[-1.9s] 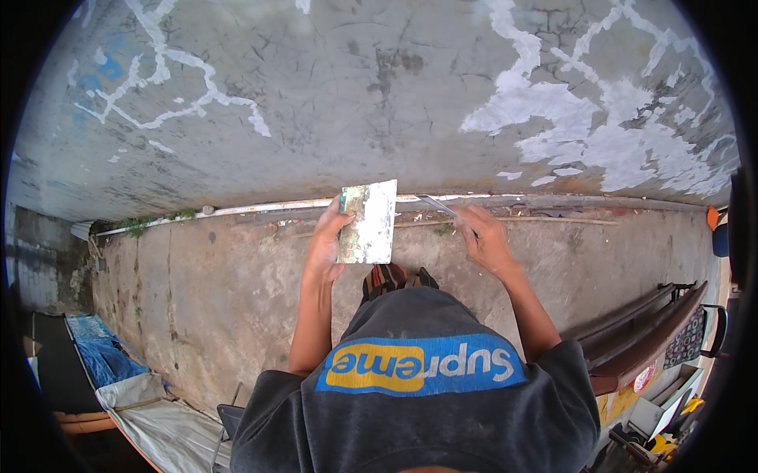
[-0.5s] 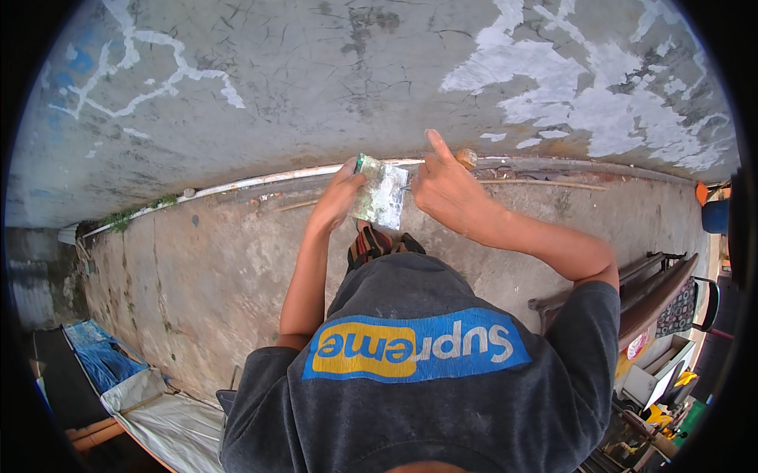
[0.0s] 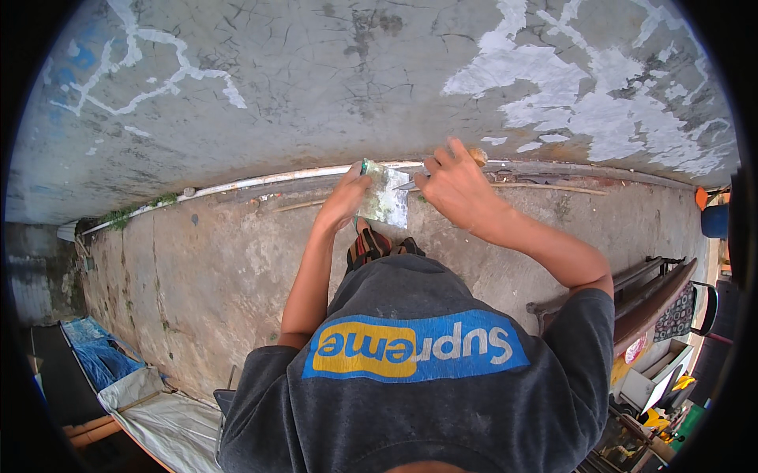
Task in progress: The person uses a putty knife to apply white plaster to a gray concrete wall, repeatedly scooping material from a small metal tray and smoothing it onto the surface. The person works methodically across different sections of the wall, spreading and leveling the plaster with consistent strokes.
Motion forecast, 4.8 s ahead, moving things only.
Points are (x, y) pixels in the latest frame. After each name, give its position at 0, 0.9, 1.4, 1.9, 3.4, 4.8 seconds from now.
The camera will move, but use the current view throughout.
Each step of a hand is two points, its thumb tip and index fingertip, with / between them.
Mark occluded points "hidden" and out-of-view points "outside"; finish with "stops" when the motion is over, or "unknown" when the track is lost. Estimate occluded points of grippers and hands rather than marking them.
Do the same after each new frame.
rectangular metal plaster tray: (384, 194) (372, 197) (359, 215) (324, 212) (213, 106) (226, 54)
putty knife with wooden handle: (436, 174) (448, 182) (454, 240) (437, 227) (422, 92) (459, 23)
left hand: (371, 177)/(363, 163) (358, 187)/(350, 173) (338, 209)/(354, 197) (305, 206)/(325, 196) (189, 96)/(207, 93) (218, 32)/(236, 35)
right hand: (439, 186)/(432, 179) (463, 184)/(450, 179) (457, 247)/(450, 241) (436, 230)/(432, 220) (420, 93)/(431, 82) (450, 38)/(462, 19)

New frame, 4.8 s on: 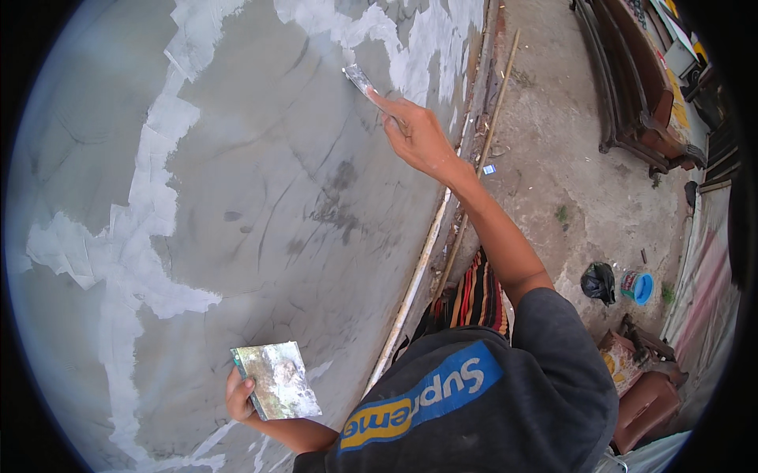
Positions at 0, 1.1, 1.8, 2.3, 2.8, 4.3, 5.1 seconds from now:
putty knife with wooden handle: (374, 97) (386, 75) (375, 95) (380, 85) (359, 121) (366, 159) (379, 144)
right hand: (390, 119)/(369, 90) (391, 96)/(381, 67) (383, 108)/(367, 81) (392, 100)/(373, 77) (356, 136)/(355, 103) (372, 171)/(365, 141) (384, 154)/(370, 131)

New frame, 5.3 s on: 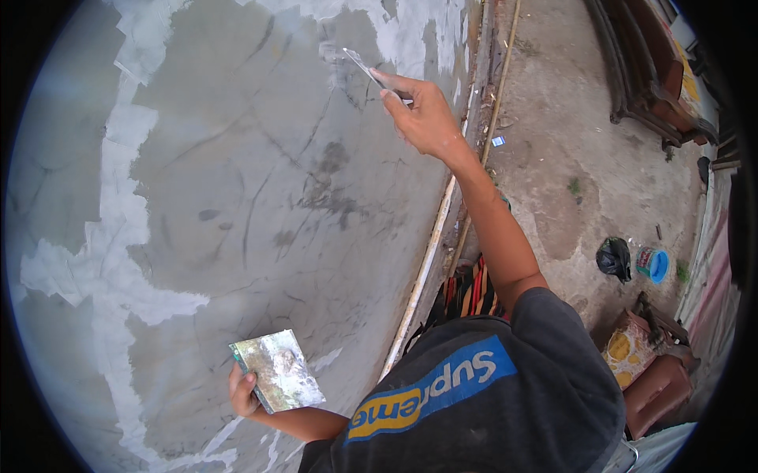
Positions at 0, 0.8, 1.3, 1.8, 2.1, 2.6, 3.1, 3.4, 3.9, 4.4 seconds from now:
putty knife with wooden handle: (380, 82) (384, 102) (384, 109) (372, 106) (356, 145) (357, 148) (372, 111) (333, 158) (353, 151) (365, 142)
right hand: (388, 93)/(374, 71) (390, 122)/(381, 97) (389, 123)/(381, 97) (378, 121)/(368, 96) (364, 161)/(358, 130) (364, 165)/(357, 132) (376, 124)/(368, 97) (329, 173)/(326, 135) (351, 162)/(342, 130) (373, 136)/(347, 119)

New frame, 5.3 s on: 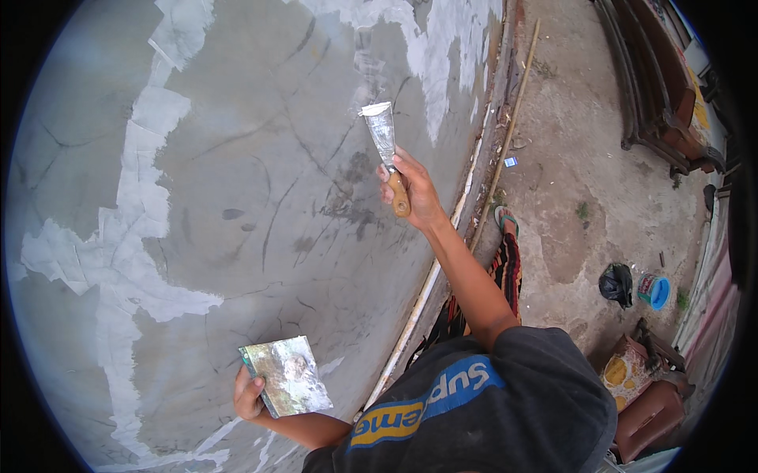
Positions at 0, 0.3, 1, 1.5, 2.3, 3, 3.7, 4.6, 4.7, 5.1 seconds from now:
putty knife with wooden handle: (388, 160) (370, 160) (382, 163) (371, 173) (374, 161) (392, 170) (383, 145) (361, 180) (363, 181) (368, 169)
right hand: (395, 156)/(378, 143) (365, 173)/(367, 145) (380, 172)/(374, 145) (373, 186)/(366, 154) (386, 178)/(370, 148) (404, 186)/(384, 160) (402, 165)/(379, 138) (371, 197)/(356, 169) (373, 200)/(359, 171) (389, 191)/(363, 159)

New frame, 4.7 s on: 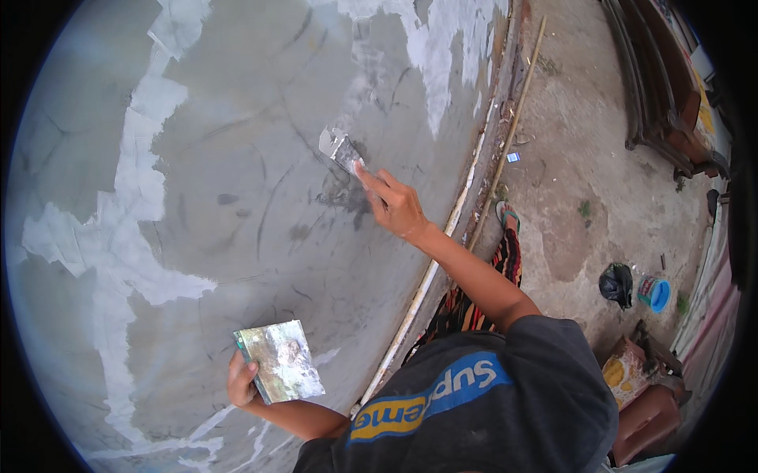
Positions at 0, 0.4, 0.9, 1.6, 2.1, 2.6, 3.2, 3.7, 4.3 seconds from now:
putty knife with wooden handle: (360, 173) (363, 160) (374, 162) (361, 168) (370, 150) (387, 140) (419, 128) (413, 115) (431, 113)
right hand: (370, 191)/(356, 162) (384, 182)/(358, 150) (390, 180)/(369, 152) (384, 192)/(359, 161) (387, 168)/(368, 142) (400, 156)/(382, 131) (431, 143)/(415, 120) (425, 130)/(414, 107) (438, 130)/(432, 110)

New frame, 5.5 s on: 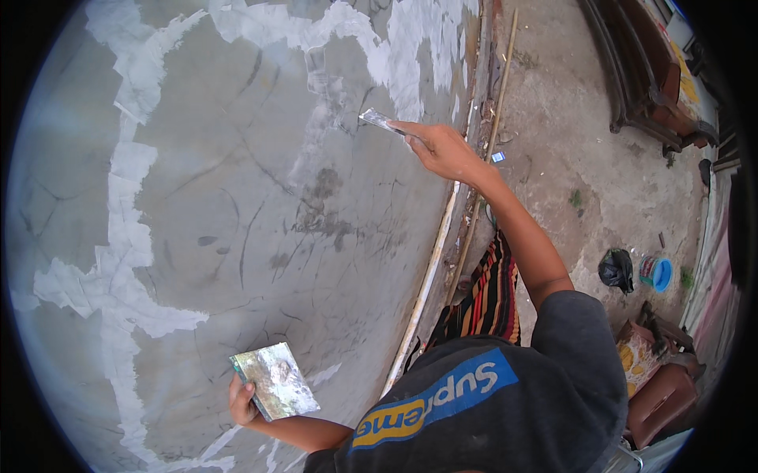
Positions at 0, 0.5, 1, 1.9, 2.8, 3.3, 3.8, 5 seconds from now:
rectangular metal plaster tray: (275, 382) (281, 376) (287, 365) (386, 352) (499, 392) (435, 402) (355, 420) (315, 416)
putty knife with wooden handle: (396, 128) (407, 163) (418, 293) (427, 326) (535, 377) (490, 389) (383, 334) (270, 320)
left hand: (244, 385)/(252, 360) (251, 382)/(260, 357) (260, 369)/(266, 345) (375, 366)/(369, 346) (500, 403)/(478, 384) (435, 414)/(419, 397) (334, 427)/(333, 408) (297, 420)/(295, 415)
right hand: (411, 139)/(389, 121) (424, 166)/(402, 154) (419, 299)/(407, 293) (445, 328)/(423, 320) (566, 371)/(537, 377) (505, 383)/(484, 382) (383, 342)/(367, 311) (291, 340)/(264, 308)

